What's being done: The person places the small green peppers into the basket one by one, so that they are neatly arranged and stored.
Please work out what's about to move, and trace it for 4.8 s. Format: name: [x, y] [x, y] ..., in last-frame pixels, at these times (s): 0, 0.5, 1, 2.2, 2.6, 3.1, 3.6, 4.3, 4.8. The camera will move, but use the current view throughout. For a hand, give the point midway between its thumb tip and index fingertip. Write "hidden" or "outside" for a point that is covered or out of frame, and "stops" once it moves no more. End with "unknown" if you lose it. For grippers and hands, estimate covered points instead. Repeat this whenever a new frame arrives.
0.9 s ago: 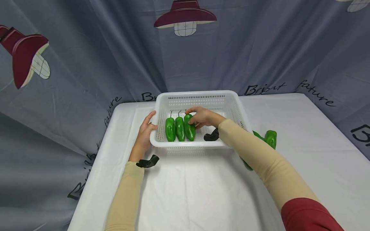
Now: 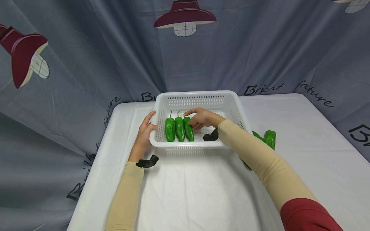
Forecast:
stemless green pepper: [269, 141] [269, 141] [269, 141] [269, 141] [269, 141] [269, 141] [269, 141] [269, 141] [275, 145]
right hand: [191, 120] [190, 120] [199, 110] [269, 106] [280, 116] [282, 127] [284, 131] [279, 132] [277, 134]

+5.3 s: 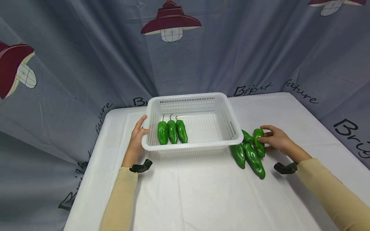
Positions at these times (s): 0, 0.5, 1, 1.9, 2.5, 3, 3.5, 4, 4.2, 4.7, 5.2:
stemless green pepper: [259, 142] [258, 141] [256, 141] [257, 137] [256, 127] [252, 117] [239, 108] [218, 110] [212, 111] [199, 118] [193, 123]
right hand: [264, 134] [260, 133] [257, 133] [259, 128] [258, 118] [254, 107] [240, 98] [219, 101] [213, 102] [200, 109] [194, 115]

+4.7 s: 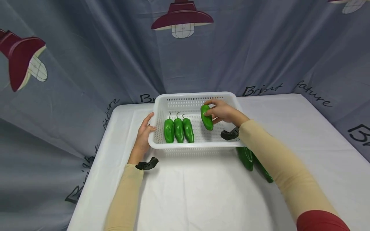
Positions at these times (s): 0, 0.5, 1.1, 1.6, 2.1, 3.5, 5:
stemless green pepper: [206, 117] [201, 122] [198, 126] [197, 128] stops
right hand: [208, 108] [201, 114] [198, 119] [197, 121] [197, 121] [203, 115] [263, 115]

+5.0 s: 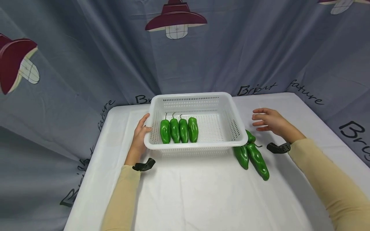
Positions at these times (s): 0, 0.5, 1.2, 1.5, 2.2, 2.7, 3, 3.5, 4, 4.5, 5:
pointed dark green pepper: [250, 136] [250, 136] [250, 136] [250, 136] [249, 137] [249, 137] [249, 136] [248, 126] [249, 124] [252, 119] [255, 114]
right hand: [257, 114] [257, 121] [252, 123] [248, 125] [244, 126] [244, 126] [245, 125] [250, 121] [252, 118] [254, 112] [258, 106]

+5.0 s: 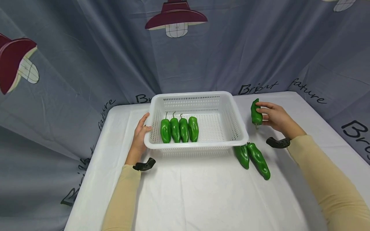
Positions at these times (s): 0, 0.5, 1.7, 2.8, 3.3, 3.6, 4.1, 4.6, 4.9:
pointed dark green pepper: [256, 113] [256, 105] [215, 113] [207, 119] [203, 122] [204, 123] [204, 126] [202, 128] [201, 128]
right hand: [259, 105] [259, 97] [217, 107] [208, 115] [204, 119] [204, 120] [204, 124] stops

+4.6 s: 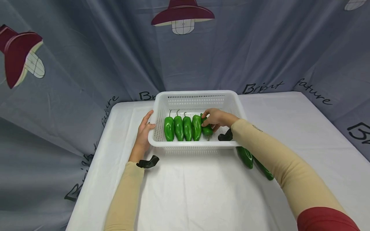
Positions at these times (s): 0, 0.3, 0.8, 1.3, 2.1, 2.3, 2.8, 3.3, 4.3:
long green pepper: [264, 169] [264, 169] [264, 169] [264, 169] [264, 169] [264, 169] [264, 169] [267, 163] [263, 159]
right hand: [206, 123] [206, 122] [210, 113] [236, 99] [263, 121] [263, 126] [266, 139] [263, 147] [259, 145]

